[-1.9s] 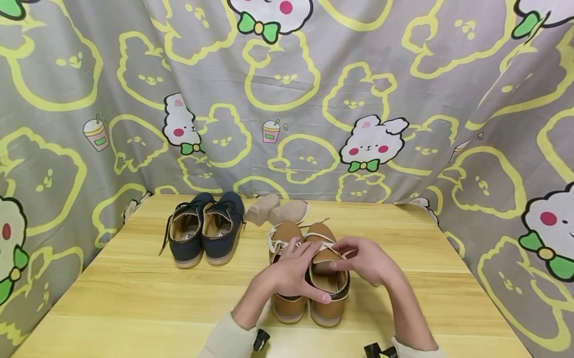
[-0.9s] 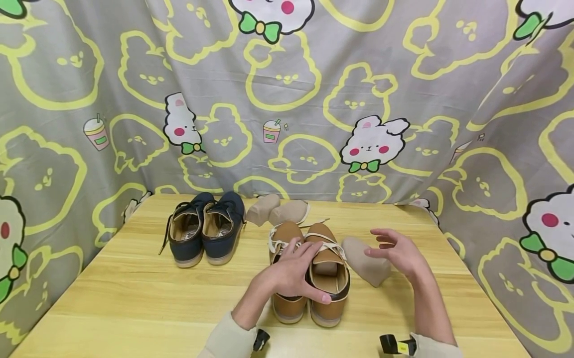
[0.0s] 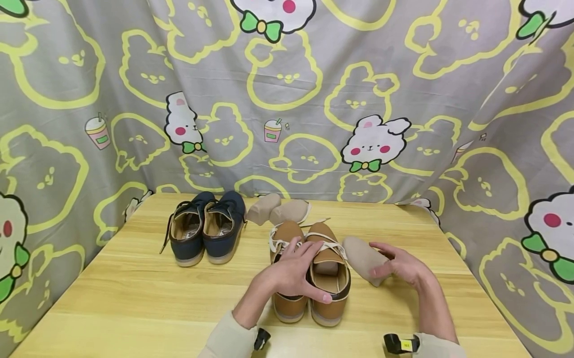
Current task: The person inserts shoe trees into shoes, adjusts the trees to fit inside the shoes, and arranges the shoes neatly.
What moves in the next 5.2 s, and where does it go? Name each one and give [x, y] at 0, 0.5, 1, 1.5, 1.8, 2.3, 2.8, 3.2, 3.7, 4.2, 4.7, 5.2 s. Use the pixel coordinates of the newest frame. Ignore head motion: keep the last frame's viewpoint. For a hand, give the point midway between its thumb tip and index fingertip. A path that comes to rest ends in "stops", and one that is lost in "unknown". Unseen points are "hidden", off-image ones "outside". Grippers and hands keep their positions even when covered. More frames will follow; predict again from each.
beige cardboard shoe tree: [365, 260] [364, 259] [363, 256] [362, 252] [362, 251] [361, 251] [361, 250] [361, 250] [363, 248] [364, 244] stops
right hand: [373, 260] [374, 260] [375, 257] [375, 254] [374, 253] [373, 253] [373, 251] [373, 250] [377, 246] [379, 240] stops

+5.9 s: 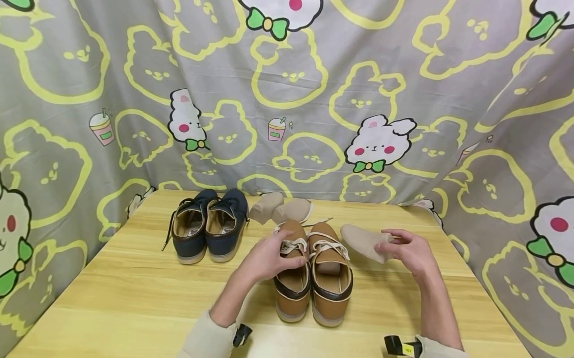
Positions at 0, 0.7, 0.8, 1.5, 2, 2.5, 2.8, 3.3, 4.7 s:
beige cardboard shoe tree: [365, 243] [364, 243] [363, 243] [361, 243] [360, 243] [358, 241] [354, 240] [352, 241] [344, 239]
left hand: [301, 248] [300, 265] stops
right hand: [381, 240] [378, 240] [378, 240] [376, 239] [374, 239] [372, 237] [367, 236] [366, 235] [358, 233]

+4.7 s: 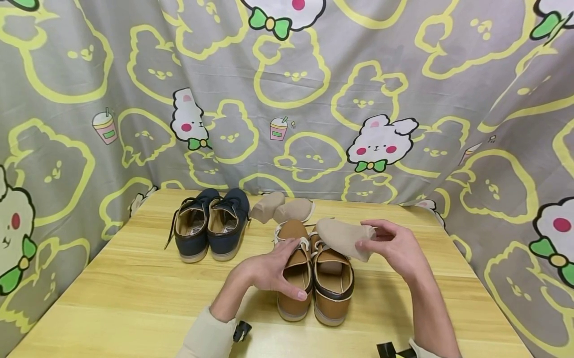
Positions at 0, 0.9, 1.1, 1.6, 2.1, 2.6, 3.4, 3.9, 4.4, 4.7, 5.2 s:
beige cardboard shoe tree: [345, 239] [329, 249] [328, 252] [326, 255] [325, 261] [324, 266] [319, 269] [316, 270] stops
right hand: [360, 233] [343, 241] [342, 243] [341, 246] [341, 251] [339, 252] [332, 253] [326, 254] [323, 255] stops

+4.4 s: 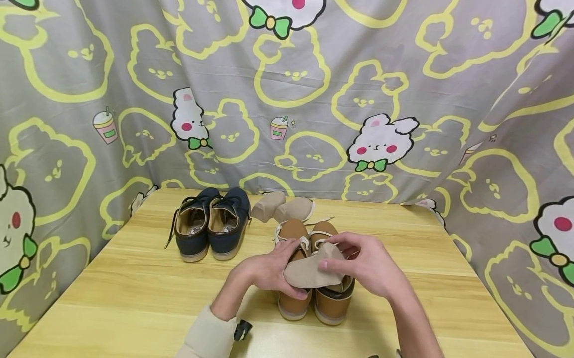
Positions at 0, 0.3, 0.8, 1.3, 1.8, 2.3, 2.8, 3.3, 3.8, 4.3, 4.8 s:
beige cardboard shoe tree: [314, 270] [314, 269] [312, 270] [312, 272] [311, 273] [312, 275] [310, 276] [308, 281] [310, 281] [308, 279] [307, 273]
right hand: [323, 254] [323, 255] [321, 256] [319, 257] [319, 258] [319, 260] [312, 261] [312, 270] [315, 270] [313, 264] [313, 263]

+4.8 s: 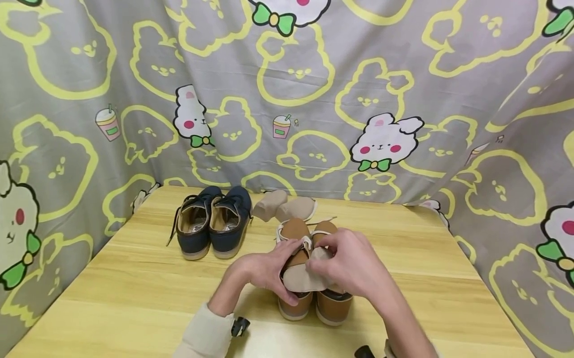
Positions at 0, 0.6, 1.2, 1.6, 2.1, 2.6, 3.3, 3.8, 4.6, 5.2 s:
beige cardboard shoe tree: [309, 274] [307, 267] [303, 265] [299, 264] [300, 270] [300, 282] [300, 287] [299, 285] [300, 274] [301, 278]
right hand: [315, 264] [300, 251] [293, 249] [287, 251] [289, 258] [291, 275] [292, 290] [290, 284] [292, 268] [304, 276]

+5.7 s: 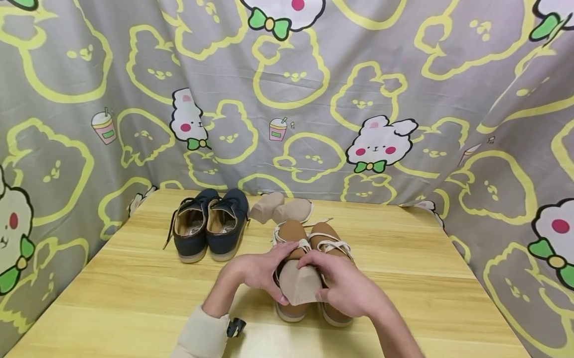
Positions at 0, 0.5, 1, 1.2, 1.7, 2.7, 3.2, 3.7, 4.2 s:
beige cardboard shoe tree: [300, 282] [301, 285] [306, 285] [307, 279] [304, 264] [298, 268] [299, 279] stops
right hand: [310, 286] [313, 291] [324, 286] [325, 274] [314, 253] [302, 258] [301, 272] stops

